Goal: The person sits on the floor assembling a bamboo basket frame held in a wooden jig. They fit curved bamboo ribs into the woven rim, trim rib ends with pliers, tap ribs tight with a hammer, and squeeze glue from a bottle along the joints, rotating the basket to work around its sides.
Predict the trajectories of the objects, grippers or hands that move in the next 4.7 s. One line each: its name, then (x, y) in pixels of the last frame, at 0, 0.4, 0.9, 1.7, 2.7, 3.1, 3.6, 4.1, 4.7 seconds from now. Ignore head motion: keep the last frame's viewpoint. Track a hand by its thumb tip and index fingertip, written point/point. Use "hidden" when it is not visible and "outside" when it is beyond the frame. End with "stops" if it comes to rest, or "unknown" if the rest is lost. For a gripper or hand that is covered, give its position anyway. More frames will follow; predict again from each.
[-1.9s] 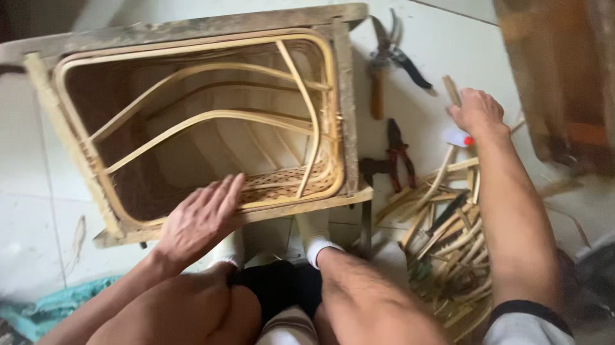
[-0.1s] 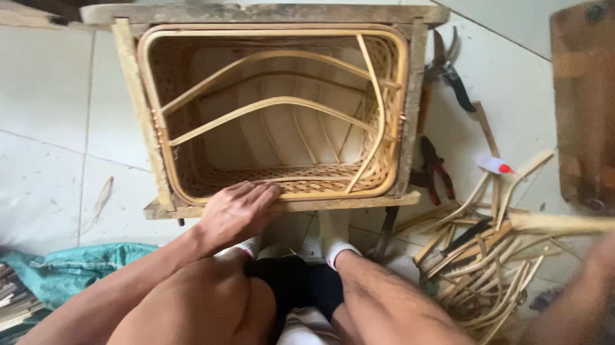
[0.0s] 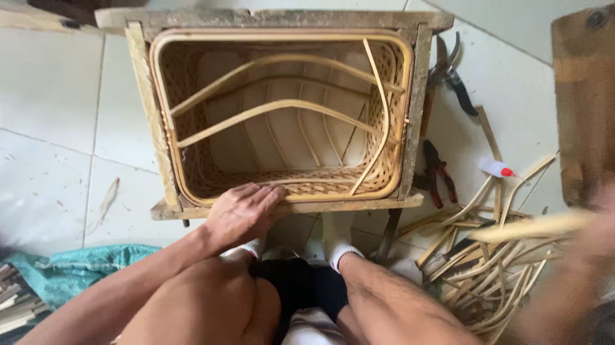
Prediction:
woven basket in wooden jig: (283, 115) (287, 117) (284, 122) (264, 126) (275, 119) (303, 116) (309, 118) (298, 116) (295, 133)
curved bamboo rib: (538, 226) (352, 125) (353, 125) (334, 142) (357, 111) stops
curved bamboo rib: hidden hidden hidden hidden (531, 255) (334, 113) (326, 122) (320, 126) (316, 118)
left hand: (283, 212)/(279, 190) (282, 215)/(280, 189) (274, 215)/(281, 189) (299, 65)/(345, 34) (244, 221)/(255, 192) (274, 219)/(273, 193) (271, 222)/(275, 195) (283, 53)/(311, 12) (266, 64)/(265, 6)
right hand: (593, 158)/outside (353, 58)/(362, 26) (349, 67)/(357, 38) (316, 71)/(318, 47) (595, 218)/(609, 209) (340, 82)/(353, 46) (323, 76)/(328, 45) (302, 78)/(304, 48) (351, 157)/(364, 124)

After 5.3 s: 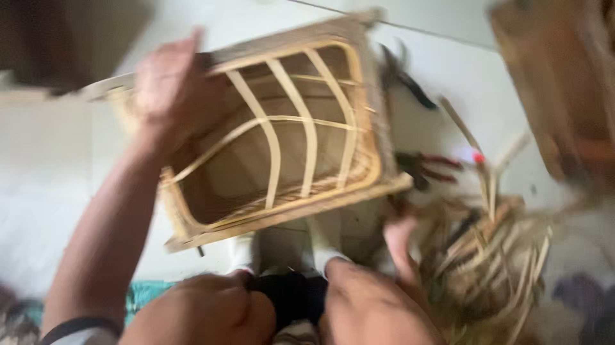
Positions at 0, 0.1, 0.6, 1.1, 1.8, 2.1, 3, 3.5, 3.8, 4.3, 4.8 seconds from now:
woven basket in wooden jig: (269, 136) (264, 132) (259, 129) (253, 134) (264, 122) (275, 124) (258, 139) (266, 110) (264, 113) (295, 104) (288, 110)
ball-peen hammer: (399, 216) (412, 218) (221, 65) (257, 50) (311, 122) (283, 112) (349, 45) (334, 129) (327, 176) (314, 248) (151, 237)
left hand: (220, 74)/(201, 38) (219, 65)/(202, 36) (216, 46)/(204, 36) (207, 39)/(203, 31) (163, 175)/(142, 149) (197, 201)/(181, 180) (186, 218)/(159, 192) (223, 200)/(225, 186) (223, 197)/(226, 178) (234, 214)/(235, 208) (180, 202)/(180, 183)
right hand: (399, 200)/(403, 199) (419, 206)/(421, 205) (294, 99)/(294, 91) (314, 68)/(317, 67) (390, 126)/(388, 141) (383, 122)/(381, 136) (379, 58)/(370, 48) (317, 151)/(323, 149) (306, 178)/(312, 169) (382, 220)/(392, 199) (284, 243)/(265, 215)

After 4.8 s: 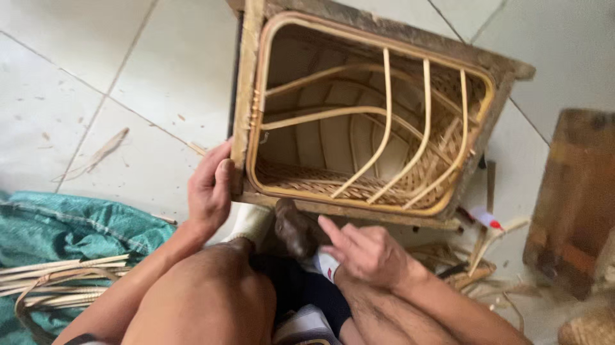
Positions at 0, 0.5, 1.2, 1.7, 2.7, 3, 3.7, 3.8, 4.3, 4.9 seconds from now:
woven basket in wooden jig: (365, 117) (370, 116) (299, 107) (297, 106) (375, 110) (381, 101) (377, 101) (379, 101) (352, 115) (325, 120)
ball-peen hammer: (322, 240) (270, 187) (378, 282) (378, 245) stops
red-handled pliers: hidden hidden (441, 219) (441, 219) (447, 206) (319, 168) (316, 170) (341, 164) (514, 251) (391, 247)
left hand: (228, 162)/(234, 141) (206, 155)/(223, 137) (231, 188)/(230, 185) (190, 201)/(194, 179) (277, 184)/(281, 193) (286, 182)/(290, 187) (286, 185)/(290, 186) (286, 195)/(287, 199) (259, 161)/(221, 111) (261, 214)/(305, 204)
right hand: (326, 251)/(325, 218) (279, 206)/(276, 174) (365, 288)/(375, 279) (418, 254)/(428, 245) (445, 234)/(436, 205) (356, 192)/(331, 160) (348, 192)/(331, 164) (376, 196)/(359, 161) (495, 267)/(487, 258) (396, 263)/(410, 259)

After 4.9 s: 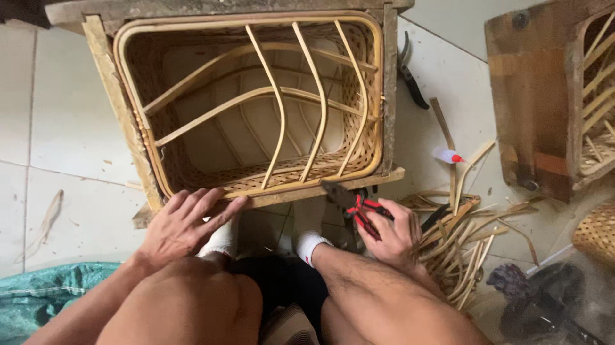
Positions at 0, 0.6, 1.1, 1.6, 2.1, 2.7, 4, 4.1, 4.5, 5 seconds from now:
woven basket in wooden jig: (255, 107) (245, 109) (260, 108) (270, 109) (275, 103) (275, 100) (263, 122) (262, 123) (249, 120) (253, 107)
ball-peen hammer: (352, 228) (352, 228) (352, 228) (352, 228) (352, 228) (430, 209) (382, 18) (391, 20) (423, 81) (416, 158)
red-handled pliers: (357, 208) (394, 200) (404, 188) (390, 172) stops
left hand: (209, 219)/(242, 195) (215, 216)/(232, 187) (223, 210)/(230, 180) (162, 49)/outside (148, 45)/outside (139, 87)/(130, 62) outside/(149, 5) outside/(154, 19) outside/(140, 14) (208, 157)/(201, 123)
right hand: (363, 221)/(371, 213) (390, 214)/(399, 207) (388, 193)/(403, 189) (401, 182)/(406, 172) (360, 210)/(373, 205) (414, 206)/(421, 191) (388, 35)/(381, 37) (388, 42)/(383, 35) (412, 93)/(406, 84) (401, 163)/(400, 147)

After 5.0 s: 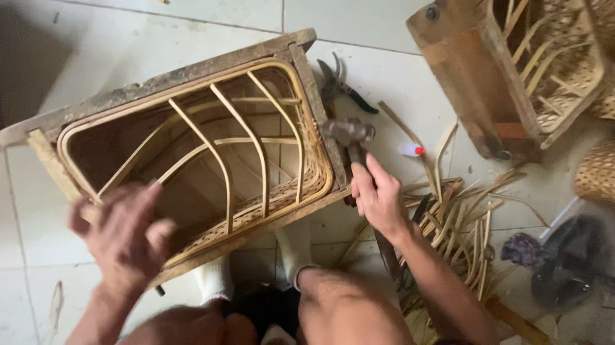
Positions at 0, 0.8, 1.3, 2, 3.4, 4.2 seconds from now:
woven basket in wooden jig: (200, 158) (201, 152) (197, 157) (198, 153) (223, 147) (236, 144)
curved bamboo rib: hidden hidden hidden hidden (469, 102) (210, 161)
ball-peen hammer: (359, 165) (353, 226) (381, 245) (344, 217) stops
left hand: (168, 214)/(154, 186) (203, 294)/(200, 248) (181, 270)/(178, 240) (183, 266)/(177, 240) (209, 257)/(197, 228) (205, 260)/(196, 237)
right hand: (355, 171)/(352, 156) (353, 242)/(354, 225) (338, 300)/(328, 283) (374, 192)/(379, 181) (449, 95)/(459, 92) (178, 131)/(166, 107)

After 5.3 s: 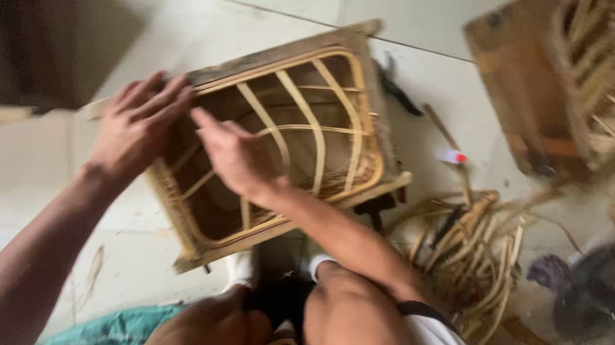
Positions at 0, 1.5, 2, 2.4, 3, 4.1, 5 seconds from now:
woven basket in wooden jig: (274, 149) (270, 132) (257, 128) (258, 128) (259, 132) (266, 149) (264, 154)
curved bamboo rib: (235, 168) (228, 142) stops
glue bottle with red cap: (453, 156) (268, 75) (228, 70) (224, 72) (256, 67) (337, 52) (382, 46)
left hand: (170, 114)/(193, 84) (183, 116)/(90, 94) (178, 120)/(88, 93) (176, 120)/(88, 93) (173, 125)/(84, 91) (168, 134)/(80, 103) (162, 142)/(80, 112)
right hand: (190, 123)/(181, 95) (272, 94)/(255, 54) (236, 82)/(210, 47) (232, 82)/(209, 53) (266, 79)/(248, 49) (343, 62)/(338, 31) (387, 57)/(389, 27)

